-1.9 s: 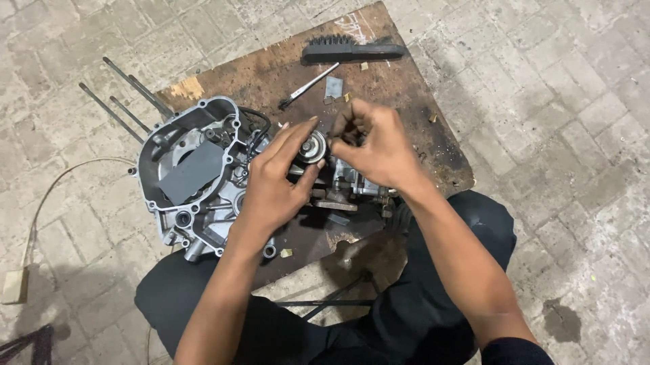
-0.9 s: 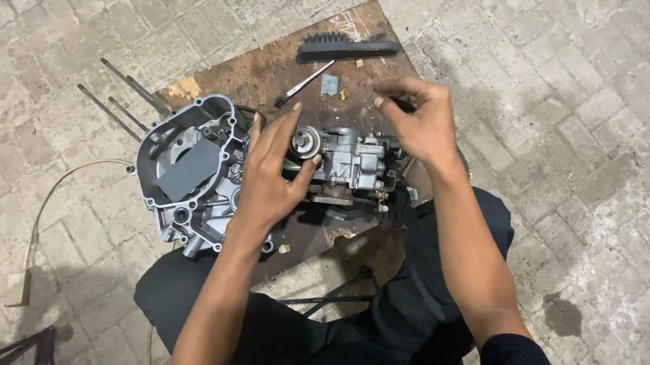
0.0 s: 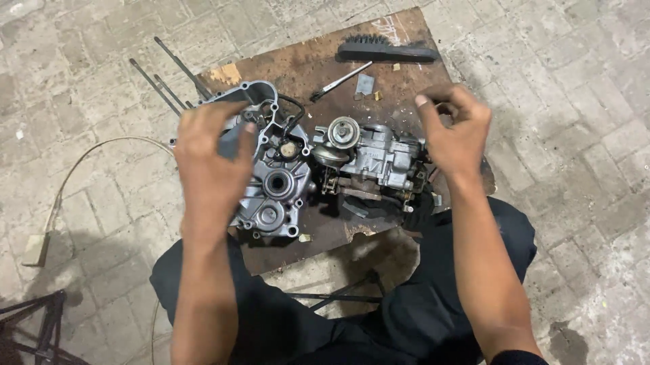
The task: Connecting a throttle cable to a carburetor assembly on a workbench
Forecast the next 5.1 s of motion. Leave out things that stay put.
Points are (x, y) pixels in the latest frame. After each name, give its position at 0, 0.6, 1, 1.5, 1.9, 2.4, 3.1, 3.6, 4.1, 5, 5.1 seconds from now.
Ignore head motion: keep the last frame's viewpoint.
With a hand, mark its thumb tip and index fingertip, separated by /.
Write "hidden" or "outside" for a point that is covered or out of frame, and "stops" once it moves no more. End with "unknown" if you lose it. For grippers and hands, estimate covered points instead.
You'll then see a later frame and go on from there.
gray sandpaper sheet: (232, 144) (238, 146) (259, 123) (373, 160) (384, 166) (380, 189) (380, 212) (379, 229) (381, 223) (386, 217) (386, 218)
left hand: (251, 123)/(249, 105) (240, 151)/(235, 130) (265, 122)/(239, 93) (360, 174)/(352, 152) (354, 180)/(353, 167) (359, 188)/(367, 185) (359, 201)/(353, 206) (360, 209)/(356, 221) (361, 208)/(357, 211) (359, 218)/(355, 226) (358, 223)/(365, 227)
right hand: (421, 100)/(422, 96) (439, 101)/(438, 104) (430, 114)/(427, 121) (392, 160)/(396, 163) (387, 177)/(400, 154) (377, 188)/(372, 181) (374, 200)/(373, 205) (376, 206)/(399, 229) (372, 197)/(386, 223) (376, 225)/(362, 220) (375, 229)/(365, 229)

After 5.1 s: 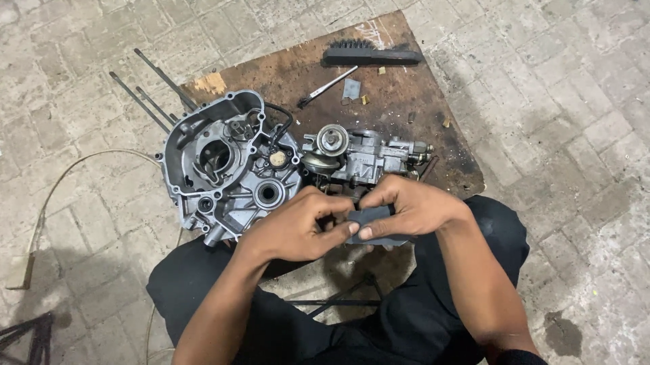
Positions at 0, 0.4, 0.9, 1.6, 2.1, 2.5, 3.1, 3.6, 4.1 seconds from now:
gray sandpaper sheet: (376, 222) (381, 230) (382, 224) (383, 223) (376, 205) (368, 206) (233, 162) (239, 159) (239, 159)
small sandpaper piece: hidden hidden hidden hidden hidden (247, 145) (154, 126) (326, 180) (357, 194)
left hand: (348, 229)/(355, 232) (358, 230)/(354, 240) (357, 230)/(353, 239) (363, 229)/(357, 248) (355, 210)/(348, 232) (260, 149)/(254, 151) (165, 122)/(171, 121) (318, 176)/(318, 182) (343, 193)/(353, 195)
right hand: (366, 233)/(355, 234) (362, 238)/(365, 244) (371, 238)/(368, 238) (373, 240)/(365, 243) (369, 223)/(363, 226) (344, 207)/(344, 209) (221, 120)/(205, 88) (340, 178)/(336, 183) (366, 189)/(365, 191)

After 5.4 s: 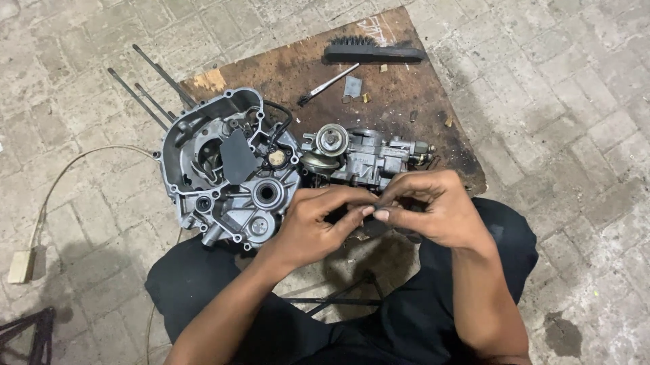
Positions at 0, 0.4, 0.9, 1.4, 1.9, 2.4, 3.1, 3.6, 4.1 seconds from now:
small sandpaper piece: (376, 209) (372, 199) (365, 206) (363, 216) (367, 214) (367, 192) (366, 192) (370, 199) (362, 194)
left hand: (363, 203)/(378, 196) (368, 206)/(375, 192) (366, 211)/(362, 205) (356, 220)/(358, 214) (364, 215)/(356, 218) (358, 204)/(359, 206) (260, 144)/(274, 133) (367, 210)/(371, 192) (357, 197)/(364, 190)
right hand: (382, 214)/(382, 207) (383, 201)/(381, 198) (379, 207)/(379, 205) (374, 215)/(382, 228) (371, 207)/(386, 227) (373, 190)/(376, 207) (371, 196)/(376, 195) (370, 203)/(381, 199) (365, 199)/(365, 188)

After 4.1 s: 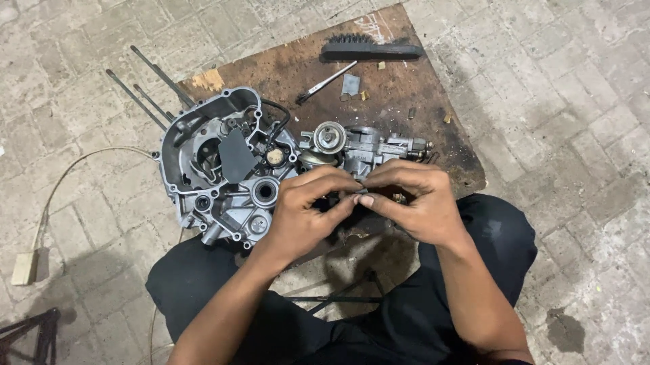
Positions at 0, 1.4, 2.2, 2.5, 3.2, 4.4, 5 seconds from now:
metal carburetor assembly: (362, 156) (359, 174) (359, 174) (360, 167) (367, 175) stops
small sandpaper piece: (362, 193) (347, 146) (346, 135) (361, 118) (344, 140) stops
left hand: (357, 196)/(363, 188) (335, 155)/(332, 135) (336, 156)/(332, 136) stops
right hand: (364, 197)/(364, 186) (347, 153)/(348, 148) (345, 138)/(349, 133) (362, 123)/(359, 116) (346, 144)/(347, 138) (342, 148)/(348, 145) (348, 146)/(346, 138)

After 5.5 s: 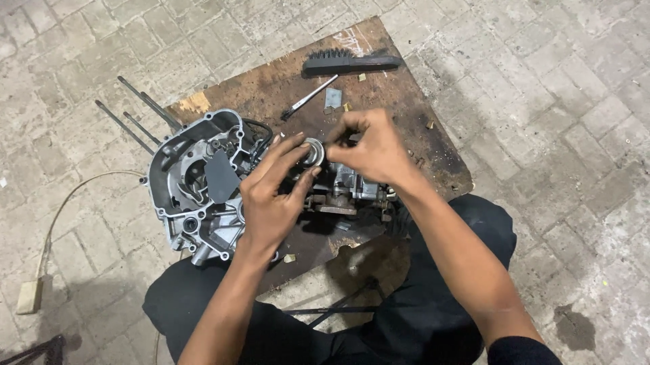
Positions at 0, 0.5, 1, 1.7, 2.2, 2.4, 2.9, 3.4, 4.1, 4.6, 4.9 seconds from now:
metal carburetor assembly: (345, 185) (345, 184) (346, 184) (339, 189) (336, 190) (339, 189) (338, 182) (347, 184) (351, 203) (347, 207) (345, 209)
small sandpaper piece: (327, 148) (329, 153) (329, 149) (323, 147) (326, 163) (325, 148) (346, 142) (354, 149) (334, 177) stops
left hand: (319, 167)/(310, 146) (319, 168)/(311, 147) (319, 170)/(306, 146) (317, 168)/(309, 145) (317, 169)/(308, 148) (317, 169)/(308, 145) (325, 170)/(308, 147) (326, 168)/(315, 151) (328, 200)/(313, 177) stops
right hand: (321, 151)/(330, 144) (329, 158)/(333, 152) (335, 153)/(335, 145) (325, 144)/(327, 144) (326, 162)/(333, 158) (324, 145)/(330, 146) (352, 152)/(350, 142) (364, 155)/(358, 147) (343, 180)/(337, 175) (334, 178)/(332, 173) (334, 180)/(332, 175)

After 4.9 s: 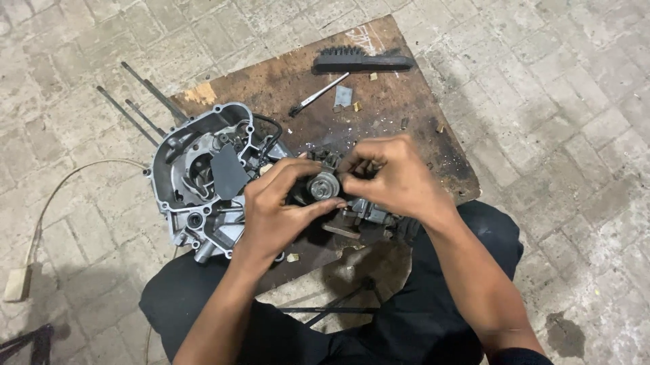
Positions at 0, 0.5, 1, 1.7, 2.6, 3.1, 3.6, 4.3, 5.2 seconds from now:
metal carburetor assembly: (355, 207) (355, 207) (358, 208) (361, 185) (371, 167) (355, 181) (352, 185) (385, 194) (393, 174)
small sandpaper piece: (340, 174) (337, 169) (333, 166) (385, 144) (405, 143) (383, 166) (374, 157) (419, 148) (416, 124)
left hand: (339, 199)/(320, 171) (340, 197)/(320, 172) (341, 197)/(322, 173) (345, 155)/(318, 156) (380, 114)/(376, 85) (348, 147)/(347, 113) (337, 161)/(340, 118) (401, 178)/(403, 141) (399, 157)/(383, 93)
right hand: (344, 177)/(342, 172) (339, 169)/(339, 169) (338, 167)/(335, 165) (390, 148)/(381, 140) (412, 148)/(402, 139) (386, 169)/(379, 162) (376, 159)/(378, 148) (418, 152)/(423, 144) (423, 127)/(419, 121)

